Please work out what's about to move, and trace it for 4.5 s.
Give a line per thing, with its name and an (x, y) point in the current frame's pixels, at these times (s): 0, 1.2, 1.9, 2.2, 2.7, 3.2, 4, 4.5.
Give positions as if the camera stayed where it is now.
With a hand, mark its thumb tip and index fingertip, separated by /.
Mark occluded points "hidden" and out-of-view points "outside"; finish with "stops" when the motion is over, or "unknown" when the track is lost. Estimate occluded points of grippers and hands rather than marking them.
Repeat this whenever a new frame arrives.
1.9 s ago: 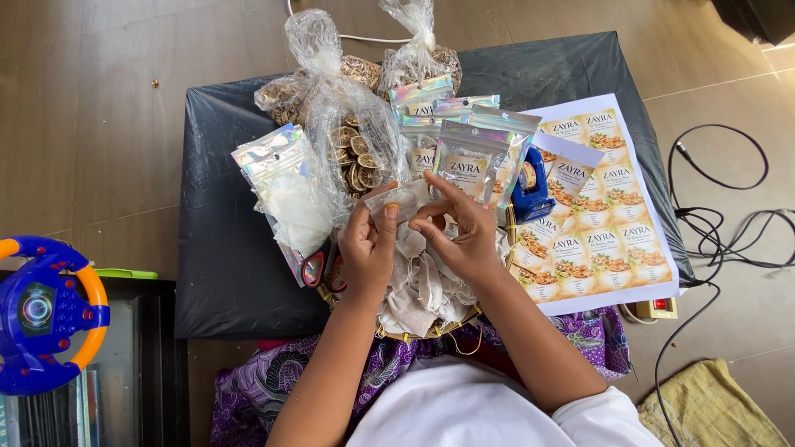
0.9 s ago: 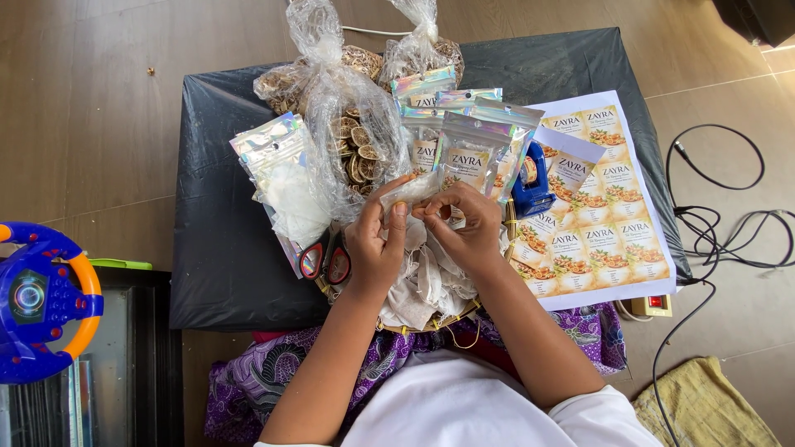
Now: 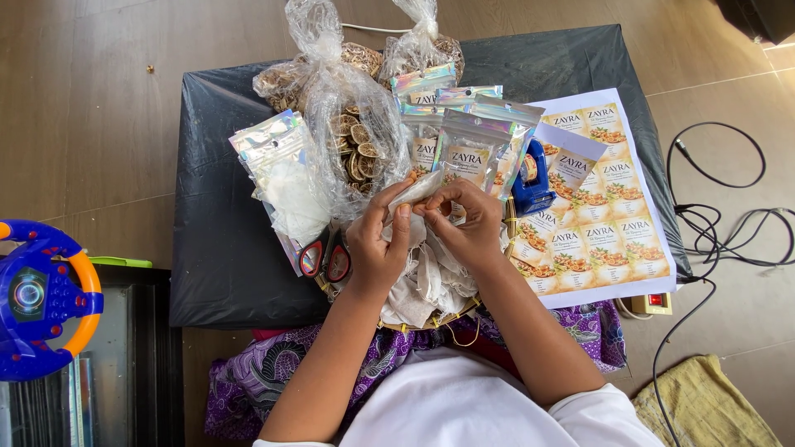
small frosted sachet with tea bag and citrus slice: (416, 190) (399, 199) (405, 202) (406, 205) (410, 200) stops
left hand: (406, 206)/(409, 185) (398, 208)/(393, 185) (414, 212)/(403, 193) (414, 212)/(404, 196) (387, 205)/(390, 187) (385, 201)/(380, 195) (394, 203)/(386, 176) (416, 211)/(402, 189)
right hand: (417, 206)/(430, 208) (418, 201)/(427, 188) (421, 204)/(430, 199) (423, 205)/(432, 205) (433, 198)/(442, 198) (433, 192)/(440, 190) (434, 196)/(448, 153) (428, 196)/(432, 178)

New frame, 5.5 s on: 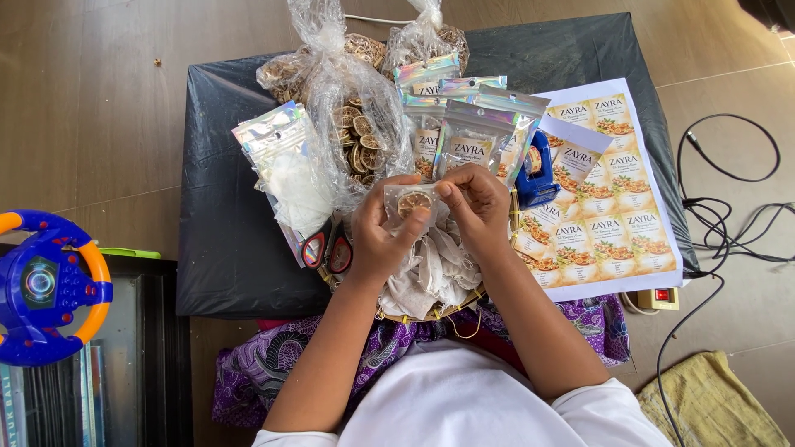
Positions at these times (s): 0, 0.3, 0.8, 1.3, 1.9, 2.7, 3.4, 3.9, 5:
small frosted sachet with tea bag and citrus slice: (412, 204) (414, 204) (417, 194) (417, 194) (419, 192) (413, 186) (412, 186) (412, 186) hidden
small frosted dotted plastic sachet: (298, 189) (298, 189) (298, 189) (298, 189) (298, 189) (298, 189) (288, 185) (294, 181) (371, 163)
left hand: (423, 208)/(414, 180) (433, 215)/(418, 180) (403, 191)/(402, 194) (393, 187)/(399, 198) (395, 194)/(401, 196) (263, 218)/(259, 210) (289, 212)/(280, 209) (297, 205)/(291, 211) (337, 185)/(335, 174)
right hand: (440, 181)/(439, 189) (444, 181)/(441, 188) (439, 180)/(441, 175) (443, 177)/(442, 172) (427, 193)/(438, 183) (407, 178)/(407, 150) (341, 221)/(306, 210) (329, 221)/(318, 188) (390, 182)/(392, 177)

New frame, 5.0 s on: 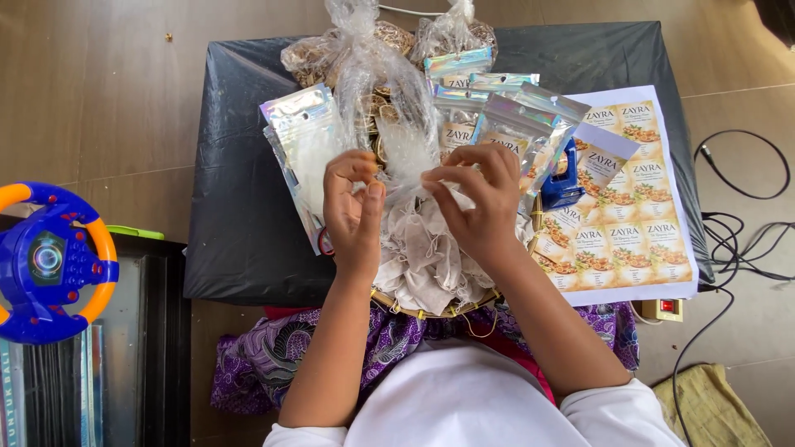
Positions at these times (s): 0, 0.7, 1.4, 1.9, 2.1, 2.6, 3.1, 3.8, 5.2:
small frosted dotted plastic sachet: (404, 159) (416, 178) (430, 182) (433, 177) (430, 173) (393, 194) (385, 193) (379, 188) (401, 190)
white tea bag: hidden hidden hidden hidden hidden hidden hidden (440, 207) (467, 178)
left hand: (373, 179)/(370, 168) (418, 192)/(389, 153) (429, 196)/(409, 167) (404, 189)/(395, 160) (396, 195)/(370, 142) (381, 209)/(394, 199) (385, 179)/(395, 177) (377, 177)/(375, 173) (411, 193)/(401, 189)
right hand: (423, 179)/(427, 174) (448, 175)/(448, 172) (446, 187)/(448, 187) (461, 184)/(446, 179) (447, 195)/(437, 183) (431, 213)/(411, 207) (461, 210)/(425, 222) (447, 215)/(431, 211) (457, 184)/(476, 168)

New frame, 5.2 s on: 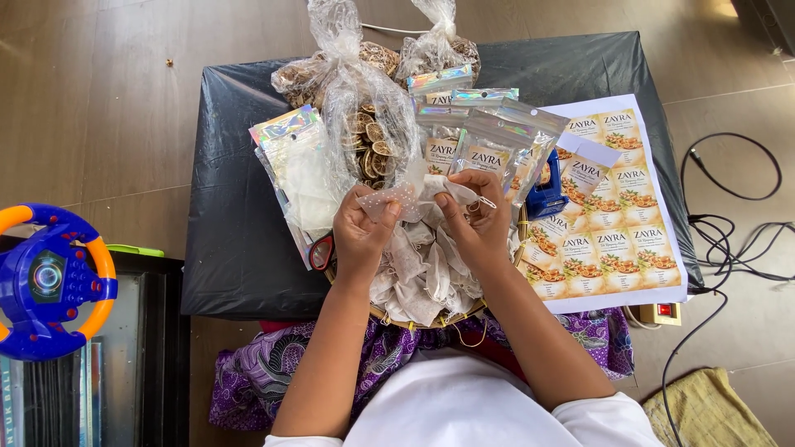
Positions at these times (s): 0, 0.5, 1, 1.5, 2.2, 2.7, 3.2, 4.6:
small frosted dotted plastic sachet: (388, 202) (389, 206) (384, 204) (395, 205) (399, 209) (416, 206) (419, 208) (417, 218)
white tea bag: (450, 190) (438, 195) (427, 195) (412, 201) (404, 208) (418, 208) (419, 210) (417, 221)
left hand: (397, 205)/(387, 202) (396, 209)/(388, 197) (410, 208)/(403, 188) (422, 210)/(411, 186) (416, 209)/(411, 191) (423, 213)/(429, 199) (422, 251)/(383, 173) (411, 219)/(399, 213)
right hand: (441, 196)/(459, 179) (431, 198)/(449, 180) (428, 195)/(433, 185) (432, 194)/(446, 186) (422, 216)/(430, 196) (428, 242)/(431, 199) (438, 203)/(439, 197) (440, 209)/(432, 192)

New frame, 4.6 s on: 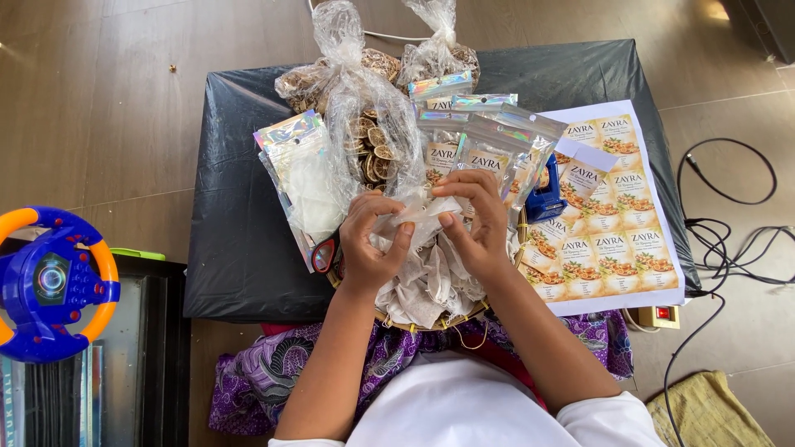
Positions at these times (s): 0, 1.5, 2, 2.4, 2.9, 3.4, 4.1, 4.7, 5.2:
small frosted dotted plastic sachet: (420, 220) (415, 218) (415, 218) (416, 216) (412, 217) (417, 213) (416, 209) (407, 209) (420, 210)
left hand: (414, 221)/(402, 215) (417, 217)/(415, 213) (417, 217)/(416, 212) (418, 218)/(416, 211) (417, 217)/(414, 213) (416, 222)/(413, 214) (411, 218)/(409, 211) (398, 211)/(391, 200) (414, 207)/(400, 186)
right hand: (443, 210)/(434, 194) (387, 164)/(380, 152) (396, 177)/(391, 161) (400, 174)/(388, 139) (391, 168)/(379, 136) (383, 161)/(373, 156) (371, 153)/(381, 152) (455, 175)/(458, 166) (466, 184)/(443, 176)

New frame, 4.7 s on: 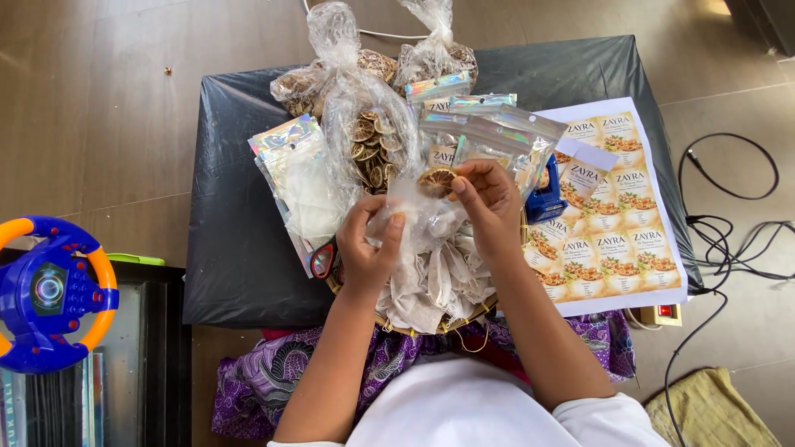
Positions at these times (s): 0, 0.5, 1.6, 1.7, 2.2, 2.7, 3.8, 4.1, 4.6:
small frosted dotted plastic sachet: (407, 214) (420, 215) (419, 203) (419, 203) (424, 205) (420, 211) stops
dried citrus slice: (436, 183) (430, 198) (430, 203) (429, 204) (425, 210) (422, 219) (415, 221) stops
left hand: (398, 216)/(391, 205) (414, 212)/(399, 191) (408, 218)/(383, 173) (408, 218)/(386, 176) (413, 222)/(399, 181) (415, 224)/(399, 186) (392, 208)/(390, 211) (399, 210)/(396, 212) (393, 208)/(388, 209)
right hand: (455, 178)/(458, 169) (466, 188)/(442, 180) (431, 204)/(446, 186) (430, 206)/(448, 187) (434, 199)/(451, 200) (428, 210)/(442, 199) (440, 204)/(445, 204) (422, 231)/(430, 207) (426, 216)/(428, 208)

